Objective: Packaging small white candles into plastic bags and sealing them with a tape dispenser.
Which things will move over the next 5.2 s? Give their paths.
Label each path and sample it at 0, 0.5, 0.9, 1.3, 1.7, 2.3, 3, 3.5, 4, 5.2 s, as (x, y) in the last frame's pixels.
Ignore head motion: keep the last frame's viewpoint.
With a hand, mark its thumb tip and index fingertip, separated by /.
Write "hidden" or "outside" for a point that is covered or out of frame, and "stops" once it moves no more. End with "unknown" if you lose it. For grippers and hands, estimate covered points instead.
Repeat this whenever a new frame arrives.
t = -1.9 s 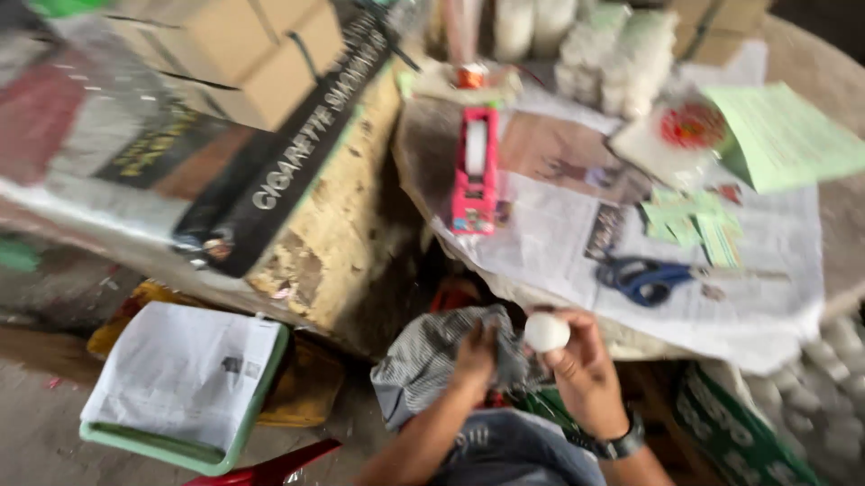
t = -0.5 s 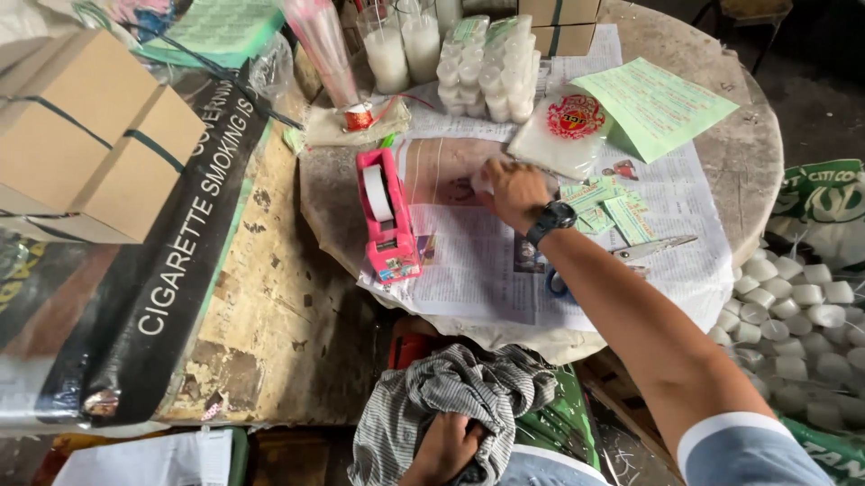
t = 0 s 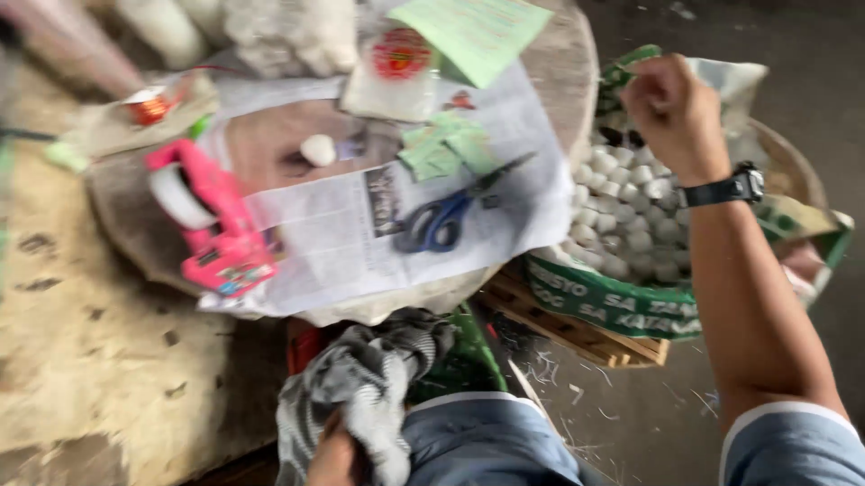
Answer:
blue-handled scissors: (459, 203) (459, 203) (476, 205) (467, 200) (451, 353) (523, 355) (516, 370) stops
gray striped cloth: (364, 383) (386, 363) (371, 401) stops
small white candle: hidden hidden hidden (636, 157) (677, 220) (600, 303) (589, 311) (573, 317) (569, 314) (564, 316)
right hand: (632, 95)/(637, 78) (619, 185)/(625, 176) (612, 177)/(615, 156) (620, 170)/(640, 154) (699, 236)/(679, 200) (600, 321)/(597, 284) (601, 327)/(579, 292) (573, 343)/(583, 311) (574, 341)/(579, 307) (561, 327)/(582, 312)

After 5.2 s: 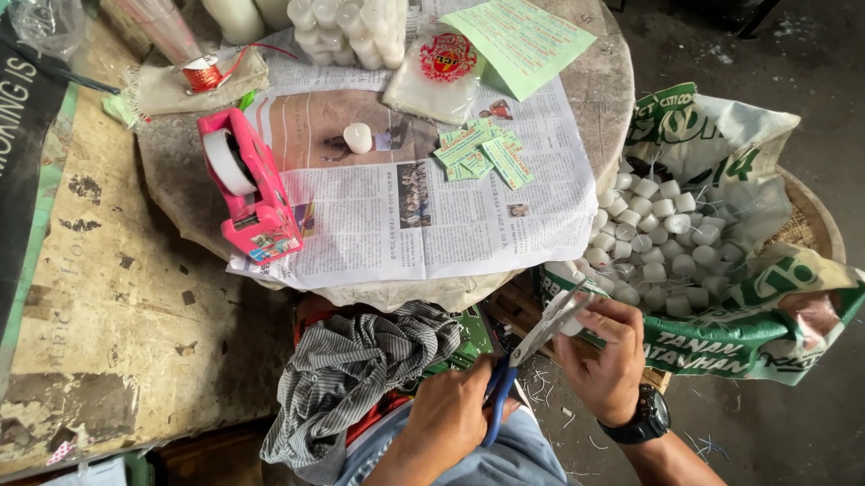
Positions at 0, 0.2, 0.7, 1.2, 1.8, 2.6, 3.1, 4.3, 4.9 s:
blue-handled scissors: (514, 362) (513, 365) (496, 360) (508, 362) (475, 217) stops
gray striped cloth: (354, 375) (354, 375) (354, 375) (354, 375) (354, 375) (330, 377) (345, 392) (341, 373) (375, 371)
small white candle: (569, 315) (570, 314) (555, 322) (561, 319) (534, 329) (444, 354) (388, 370) (409, 347) (414, 244)
left hand: (519, 405)/(499, 369) (514, 406)/(496, 371) (500, 405)/(485, 358) (514, 412)/(495, 372) (456, 234)/(463, 226) (380, 405)/(378, 392) (354, 349)/(362, 341) (369, 383)/(368, 367) (405, 400)/(392, 402)
right hand: (565, 326)/(588, 312) (565, 323)/(585, 318) (553, 331)/(567, 332) (555, 328)/(557, 332) (538, 352)/(551, 326) (394, 393)/(396, 338) (395, 388)/(386, 364) (423, 332)/(397, 343) (407, 263)/(403, 225)

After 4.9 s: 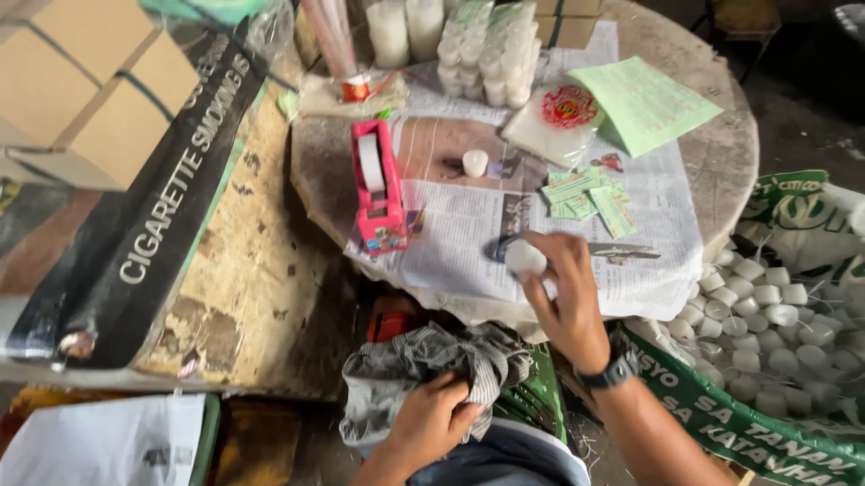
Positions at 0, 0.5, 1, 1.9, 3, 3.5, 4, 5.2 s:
blue-handled scissors: (599, 251) (599, 251) (599, 251) (589, 256) (585, 370) (576, 378) (569, 384) (545, 360)
gray striped cloth: (430, 378) (422, 367) (421, 365) stops
small white candle: (524, 258) (480, 177) stops
small white candle: hidden hidden hidden (713, 285) (648, 358) (651, 353) (644, 357) (653, 349)
right hand: (521, 271)/(528, 236) (484, 187)/(492, 166) (782, 272)/(788, 270) (706, 295)/(721, 281) (625, 374)/(669, 341) (642, 367)/(654, 341) (631, 376)/(648, 343) (678, 356)/(651, 337)

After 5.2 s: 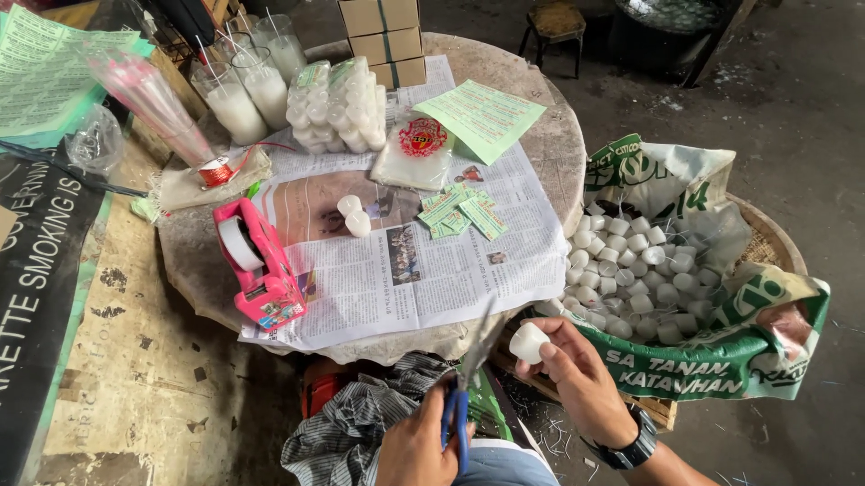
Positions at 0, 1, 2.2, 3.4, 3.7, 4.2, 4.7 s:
blue-handled scissors: (462, 382) (445, 276) (441, 276) (441, 276) (448, 277) (432, 284) (444, 278)
gray striped cloth: (358, 421) (358, 421) (365, 446) (380, 413) stops
small white candle: (528, 343) (532, 352) (373, 409) (365, 204) stops
small white candle: hidden hidden hidden hidden hidden (664, 249) (679, 193)
left hand: (475, 426)/(455, 380) (426, 306)/(427, 293) (340, 390)/(358, 395) (444, 311)/(435, 295) (450, 286)/(451, 270) (427, 302)/(428, 279) (427, 294)/(431, 268)
right hand: (545, 344)/(524, 333) (543, 352)/(533, 347) (367, 417)/(354, 390) (692, 216)/(707, 217) (712, 259)/(700, 255) (681, 243)/(669, 255) (701, 200)/(696, 203)

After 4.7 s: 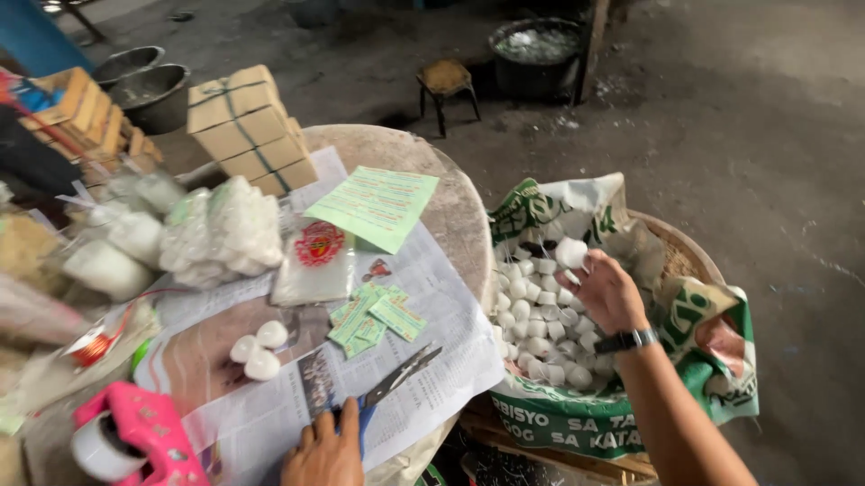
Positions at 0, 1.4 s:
blue-handled scissors: (370, 398) outside
small white candle: (570, 252) outside
left hand: (347, 435)/(347, 400) outside
right hand: (592, 254)/(588, 259) outside

